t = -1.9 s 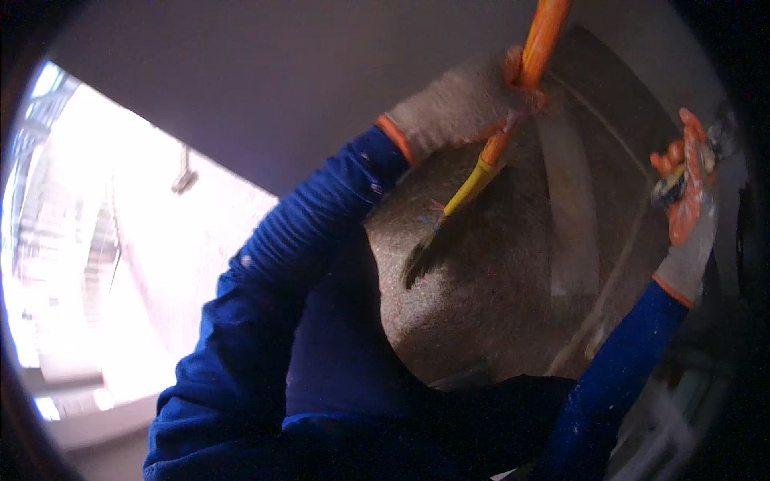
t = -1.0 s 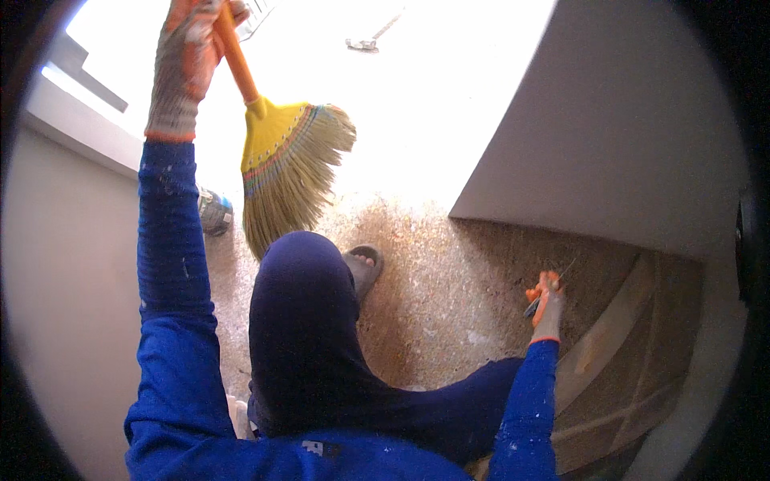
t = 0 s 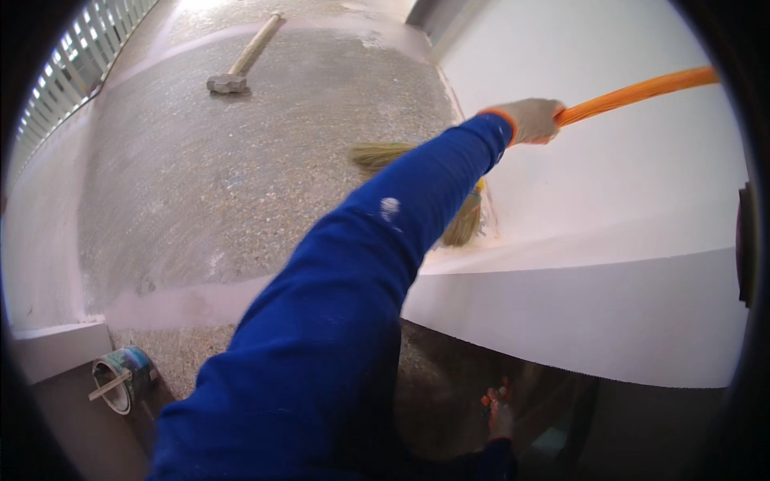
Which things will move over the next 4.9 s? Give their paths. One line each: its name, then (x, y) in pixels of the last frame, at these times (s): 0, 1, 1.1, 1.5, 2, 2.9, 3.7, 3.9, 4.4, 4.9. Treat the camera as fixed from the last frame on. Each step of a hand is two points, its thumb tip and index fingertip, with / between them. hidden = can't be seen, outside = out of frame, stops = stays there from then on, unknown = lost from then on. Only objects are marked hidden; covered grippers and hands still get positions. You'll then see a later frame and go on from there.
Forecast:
straw broom with orange handle: (479, 183) (453, 118) stops
putty knife: hidden hidden hidden (457, 332) (467, 348) (479, 370) (471, 434) (485, 428) (529, 350) (419, 294)
small paint bucket with handle: (125, 378) (125, 378) (125, 378) (125, 378) (146, 382) (513, 369) (553, 367) (549, 366) (533, 371) (533, 371)
left hand: (558, 133)/(555, 129) (286, 253)/(280, 237) (254, 295)/(252, 284) (102, 422)/(99, 407) (67, 370)/(76, 367) (408, 367)/(392, 373) (539, 357)/(528, 350) (539, 360)/(535, 356) (451, 411)/(435, 395) (468, 449)/(456, 434)
right hand: (491, 393)/(504, 381) (490, 339)/(491, 331) (483, 337)/(483, 329) (459, 334)/(458, 332) (482, 342)/(477, 331) (475, 375)/(475, 367) (470, 441)/(461, 437) (486, 437)/(478, 437) (540, 360)/(538, 341) (427, 297)/(427, 287)

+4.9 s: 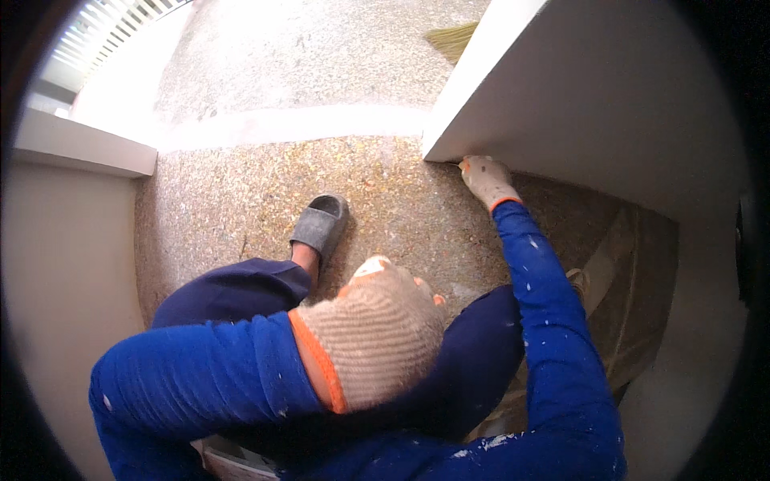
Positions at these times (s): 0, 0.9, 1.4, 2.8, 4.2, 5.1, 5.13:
putty knife: (457, 165) (438, 168) hidden (590, 415) hidden (531, 356) (531, 356)
roll of beige putty: hidden hidden hidden hidden (566, 301) (553, 314) (554, 314)
left hand: (424, 348)/(419, 314) (443, 342)/(436, 305) (398, 284)/(392, 234) (503, 220)/(506, 224) (497, 223)/(495, 218) (477, 220)/(478, 219) (476, 220)/(478, 218)
right hand: (464, 168)/(468, 163) (447, 175)/(455, 173) (530, 182)/(535, 183) (594, 428)/(590, 426) (562, 300)/(570, 301) (554, 319)/(564, 322) (553, 318)/(563, 321)

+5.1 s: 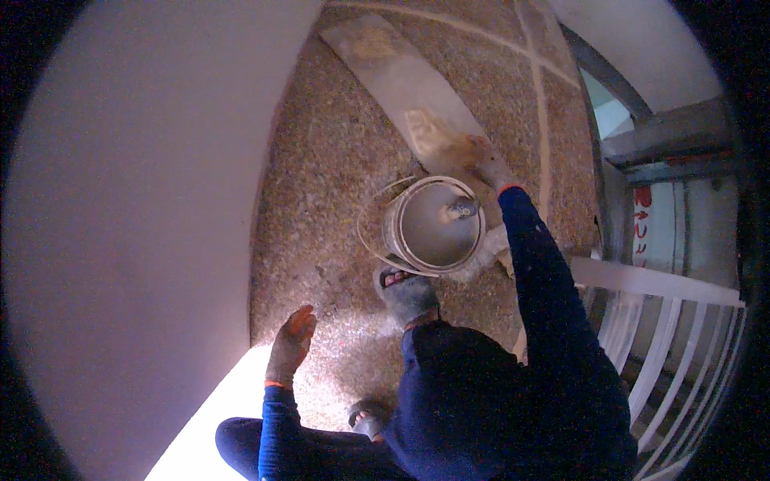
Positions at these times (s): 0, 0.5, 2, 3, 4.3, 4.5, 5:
roll of beige putty: (457, 154) (450, 160) (415, 224) (415, 219) (377, 236) (344, 244) (331, 243)
left hand: (313, 320)/(312, 308) (331, 309)/(333, 291) (406, 250)/(397, 220) (413, 196)/(424, 181) (346, 215)/(369, 197) (331, 219)/(336, 205) (307, 204)/(342, 201)
right hand: (462, 160)/(469, 139) (468, 154)/(471, 151) (423, 240)/(421, 236) (434, 237)/(423, 205) (469, 206)/(467, 178) (408, 240)/(400, 216) (465, 175)/(424, 192)

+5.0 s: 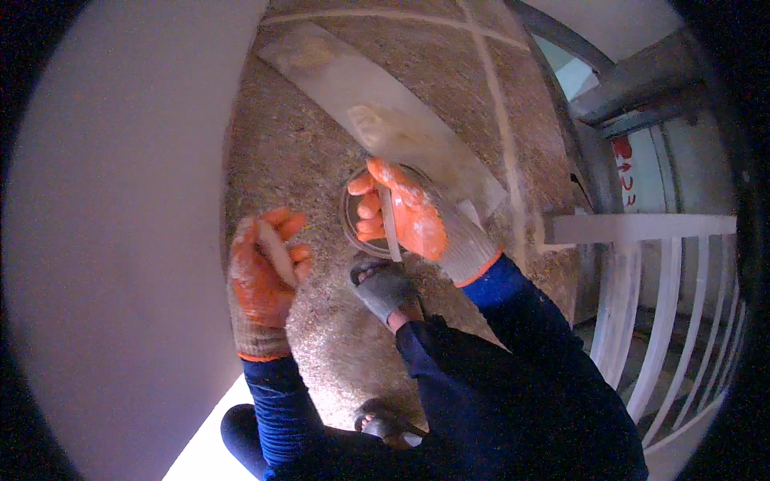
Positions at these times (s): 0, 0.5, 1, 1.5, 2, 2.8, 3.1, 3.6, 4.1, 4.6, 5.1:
small paint bucket with handle: (383, 212) (434, 89) (477, 57) (472, 70) (469, 64) (462, 52) stops
roll of beige putty: (277, 253) (296, 252) (286, 241) (268, 255) (275, 233) (274, 227) (265, 224) (249, 165) (251, 152) (258, 158) (249, 152)
left hand: (243, 220)/(282, 210) (261, 237)/(286, 217) (275, 232)/(285, 220) (253, 243)/(275, 238) (261, 225)/(270, 209) (279, 232)/(273, 219) (258, 236)/(265, 213) (240, 154)/(253, 144) (244, 128)/(252, 125) (244, 156)/(251, 149) (241, 161)/(241, 153)
right hand: (387, 156)/(357, 183) outside (499, 9)/(496, 11) (508, 28)/(508, 20) (282, 214)/(255, 220) (264, 217)/(266, 221) (262, 200)/(259, 205) (260, 139)/(253, 147) (269, 140)/(262, 141) (272, 136)/(271, 126) (252, 119)/(254, 117)

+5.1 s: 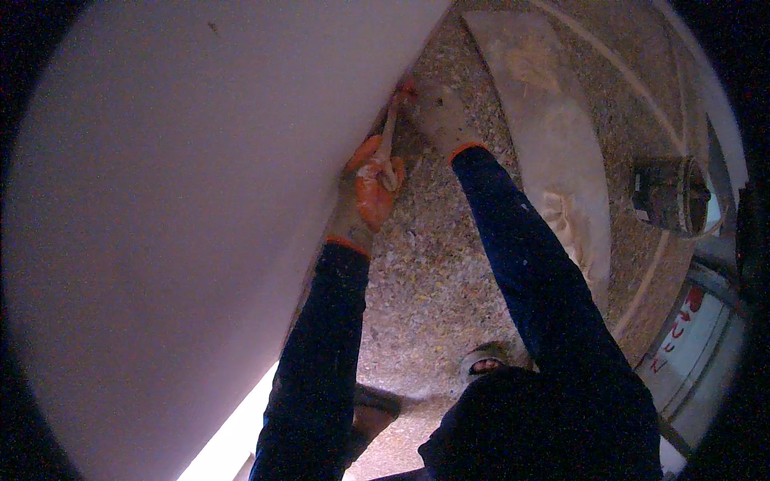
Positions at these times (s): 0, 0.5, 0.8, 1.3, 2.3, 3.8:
roll of beige putty: (387, 142) (375, 144) (376, 151) (371, 153) (360, 166) (354, 194)
left hand: (374, 160)/(376, 141) (357, 167)/(360, 152) (356, 170)/(363, 155) (350, 183)/(352, 166) (342, 195)/(344, 178) (334, 219)/(337, 203)
right hand: (407, 96)/(409, 91) (401, 92)/(405, 80) (407, 120)/(404, 100) (397, 130)/(391, 104) (382, 138)/(384, 103) (374, 163)/(369, 131)

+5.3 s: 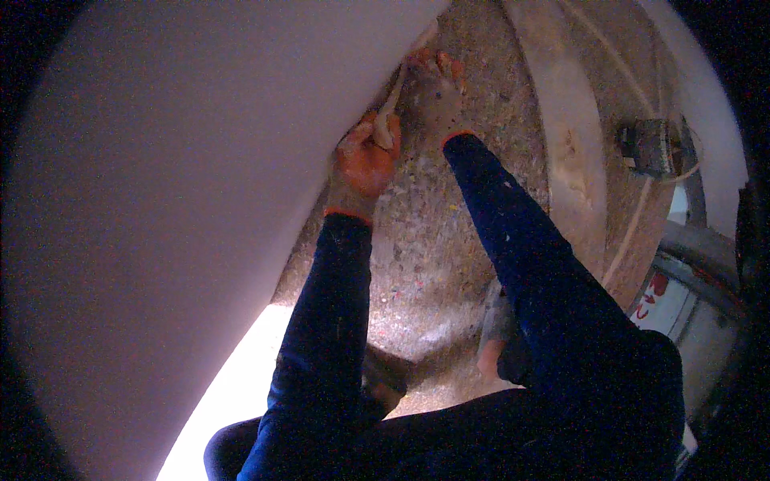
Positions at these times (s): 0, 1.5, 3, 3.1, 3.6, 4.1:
roll of beige putty: (395, 94) (384, 100) (373, 119) (371, 119) (369, 122) (361, 130)
left hand: (367, 123)/(368, 111) (356, 127)/(362, 114) (350, 137)/(355, 133) (343, 135)/(350, 131) (365, 144)/(360, 138) (367, 157)/(359, 147)
right hand: (419, 86)/(413, 61) (395, 101)/(398, 72) (387, 118)/(387, 89) (384, 128)/(385, 100) (381, 132)/(381, 103) (377, 141)/(378, 112)

